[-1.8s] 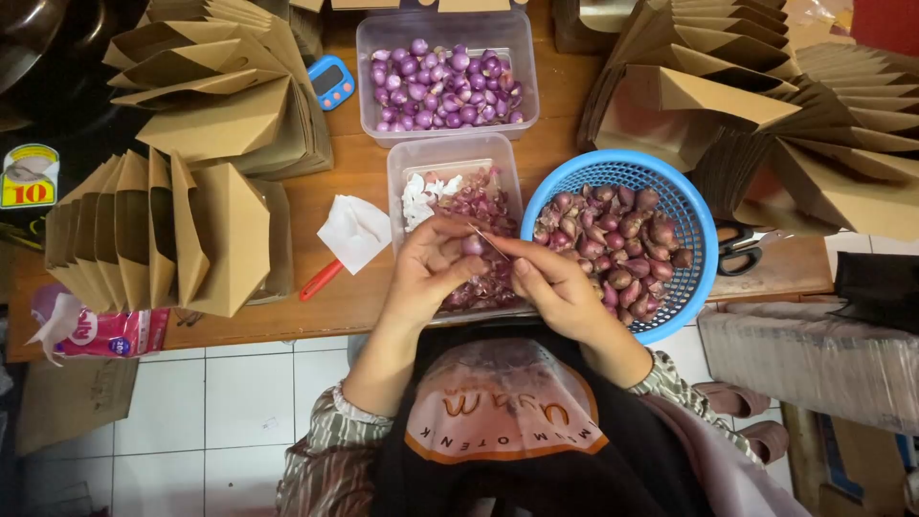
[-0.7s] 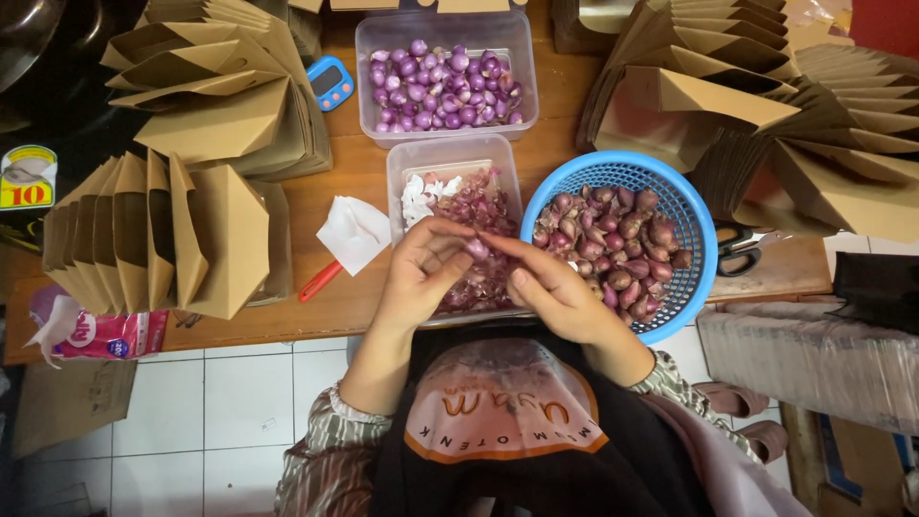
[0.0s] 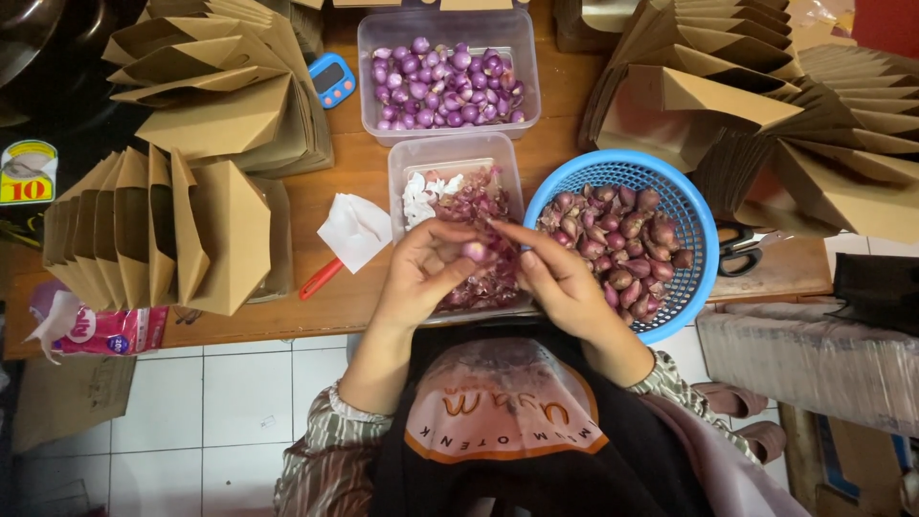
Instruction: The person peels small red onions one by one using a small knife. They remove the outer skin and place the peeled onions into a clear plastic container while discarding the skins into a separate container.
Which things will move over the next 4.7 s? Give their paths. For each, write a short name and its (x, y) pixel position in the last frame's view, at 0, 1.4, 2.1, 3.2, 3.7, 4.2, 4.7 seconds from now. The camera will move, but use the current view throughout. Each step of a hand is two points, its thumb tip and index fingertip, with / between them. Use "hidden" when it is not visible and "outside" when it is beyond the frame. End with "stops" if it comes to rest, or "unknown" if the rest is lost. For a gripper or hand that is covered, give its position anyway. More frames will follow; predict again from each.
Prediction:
small paring knife: (514, 244) (493, 254) (495, 252) (514, 241) (517, 231) (517, 219) (502, 238)
small purple onion: (474, 251) (468, 240) (467, 238) (457, 238) (461, 120) hidden hidden
left hand: (478, 261)/(471, 236) (471, 253)/(457, 231) (470, 252)/(454, 234) (452, 245)/(449, 224) (466, 181)/(445, 116) (445, 211)/(444, 176) (441, 230)/(445, 208)
right hand: (528, 254)/(497, 225) (513, 271)/(481, 237) (512, 260)/(477, 227) (526, 254)/(501, 229) (529, 246)/(514, 225) (522, 253)/(517, 207) (503, 259)/(483, 216)

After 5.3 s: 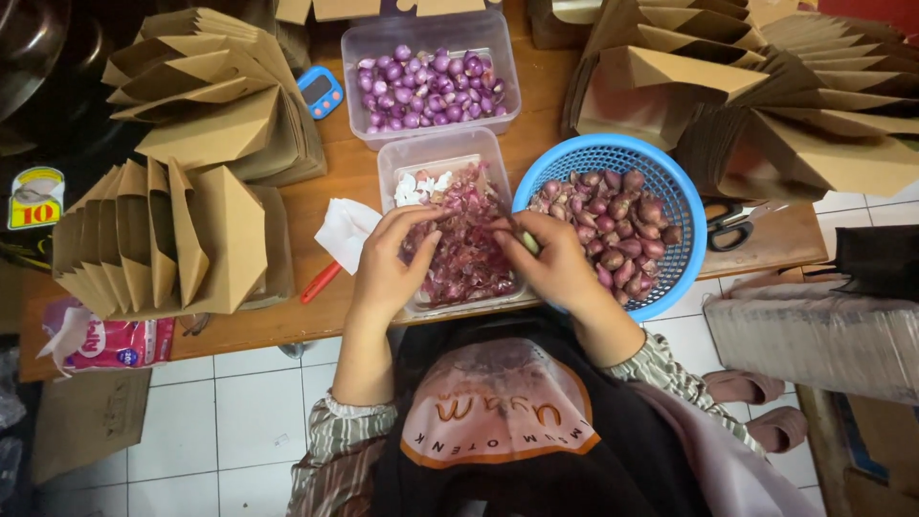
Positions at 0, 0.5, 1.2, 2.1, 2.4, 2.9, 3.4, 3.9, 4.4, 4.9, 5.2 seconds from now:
small paring knife: (520, 236) (521, 236) (496, 228) (510, 245) (504, 245) (502, 225) (545, 185) (542, 210) (469, 242) (480, 245) (511, 231)
small red onion: hidden hidden hidden hidden hidden hidden hidden (481, 214) (465, 238) (472, 246) (459, 244)
left hand: (438, 234)/(443, 212) (457, 242)/(436, 244) (451, 240)/(448, 228) (452, 255)/(442, 255) (440, 237)/(450, 235) (436, 235)/(449, 211) (484, 201)/(493, 197) (495, 224)/(491, 196) (480, 257)/(460, 234) (481, 259)/(461, 238) (453, 246)/(434, 227)
right hand: (495, 238)/(491, 230) (483, 251)/(514, 244) (500, 232)/(482, 220) (481, 256)/(502, 251) (495, 248)/(484, 236) (510, 259)/(494, 210) (546, 210)/(539, 157) (537, 222)/(525, 173) (497, 258)/(467, 232) (500, 256)/(473, 236) (527, 242)/(504, 219)

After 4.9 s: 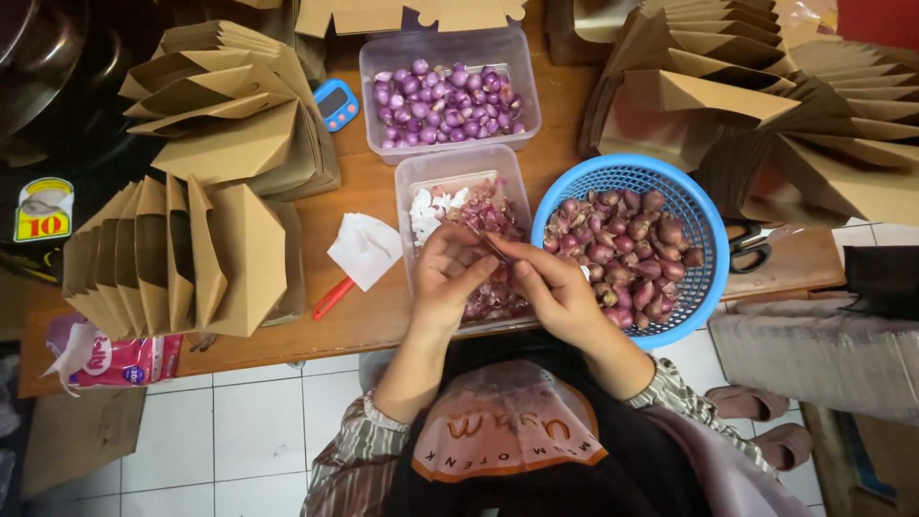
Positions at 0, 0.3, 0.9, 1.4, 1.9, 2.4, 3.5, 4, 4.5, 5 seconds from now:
small paring knife: (497, 251) (527, 237) (494, 255) (499, 249) (519, 251) (494, 259) (517, 240) (519, 239) (503, 253) (513, 250)
left hand: (494, 263)/(474, 242) (468, 250)/(448, 231) (495, 269)/(476, 247) (486, 265)/(475, 247) (487, 265)/(474, 238) (492, 268)/(474, 253) (482, 255)/(473, 238) (476, 254)/(464, 237) (484, 257)/(476, 241) (481, 256)/(472, 237)
right hand: (517, 263)/(490, 242) (544, 248)/(520, 225) (527, 264)/(495, 238) (528, 261)/(500, 242) (535, 258)/(511, 240) (521, 273)/(495, 249) (541, 254)/(514, 235) (535, 255)/(518, 236) (525, 263)/(496, 243) (530, 257)/(505, 233)

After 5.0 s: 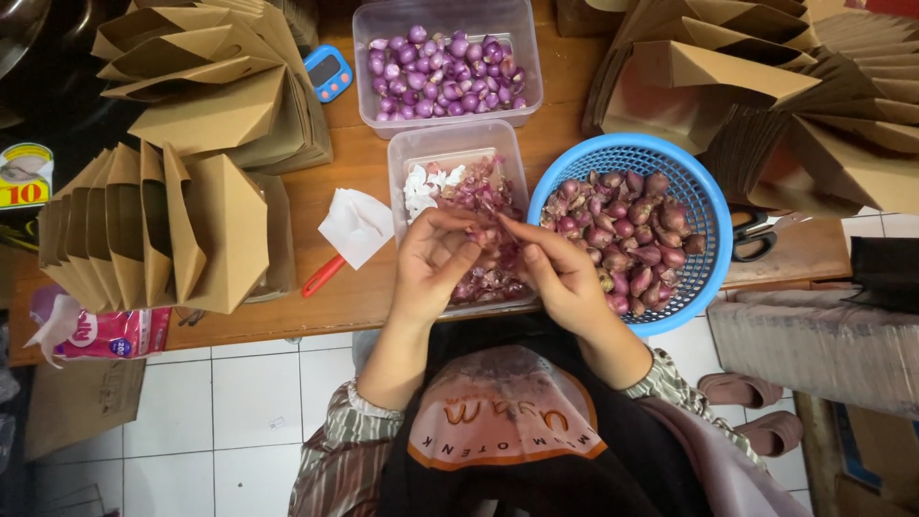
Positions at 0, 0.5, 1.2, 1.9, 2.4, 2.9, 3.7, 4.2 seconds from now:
small paring knife: (511, 237) (505, 245) (514, 237) (498, 247) (520, 233) (502, 243) (527, 222) (518, 230)
right hand: (528, 244)/(503, 220) (521, 257)/(505, 216) (529, 245)/(505, 223) (518, 258)/(489, 230) (539, 241)/(512, 216) (523, 253)/(507, 214) (546, 235)/(521, 204) (530, 239)/(507, 209)

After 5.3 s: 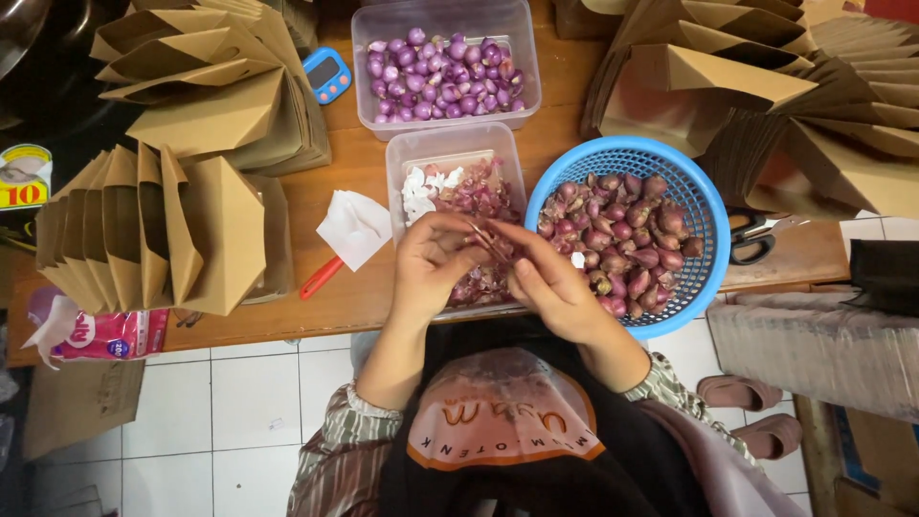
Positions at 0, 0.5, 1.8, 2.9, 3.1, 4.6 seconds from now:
small paring knife: (495, 251) (492, 247) (520, 236) (496, 240) (493, 241) (490, 252)
left hand: (487, 250)/(470, 227) (477, 247)/(461, 226) (468, 240)/(461, 218) (473, 243)/(459, 225) (474, 245)/(461, 224) (480, 259)/(456, 236)
right hand: (523, 259)/(494, 222) (515, 263)/(488, 234) (536, 247)/(517, 224) (517, 258)/(488, 224) (516, 260)/(488, 229) (512, 265)/(482, 231)

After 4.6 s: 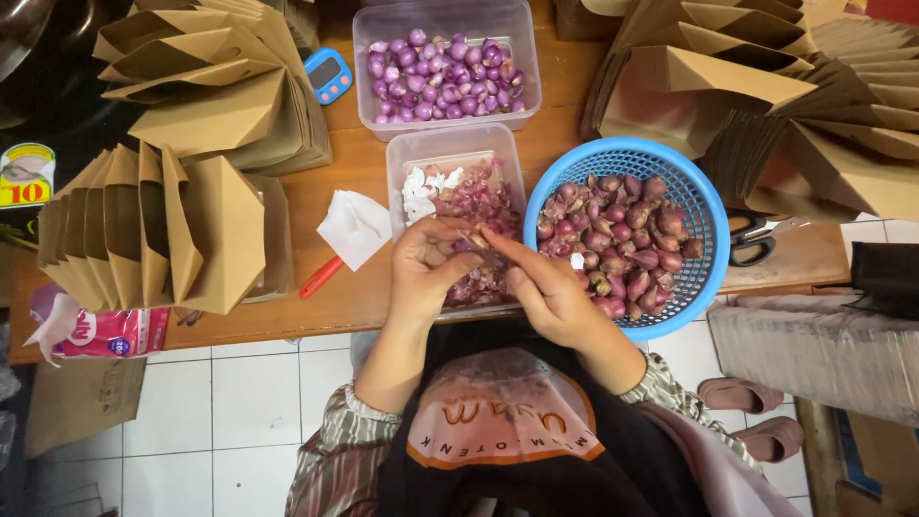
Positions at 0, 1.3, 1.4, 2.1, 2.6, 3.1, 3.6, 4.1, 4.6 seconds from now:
small paring knife: (490, 253) (499, 247) (497, 235) (486, 250) (484, 249) (512, 240) (484, 255) stops
small red onion: (475, 243) (484, 248) (504, 258) (474, 239) (471, 238) (471, 238) (472, 241) stops
left hand: (479, 259)/(456, 236) (493, 255)/(475, 242) (520, 269)/(500, 253) (481, 250)/(461, 211) (477, 253)/(452, 223) (479, 254)/(461, 218) stops
right hand: (512, 266)/(481, 231) (517, 260)/(494, 235) (525, 253)/(501, 232) (511, 267)/(489, 229) (506, 268)/(479, 241) (533, 246)/(509, 230) (512, 267)/(483, 242) (514, 276)/(486, 246) (509, 275)/(485, 252)

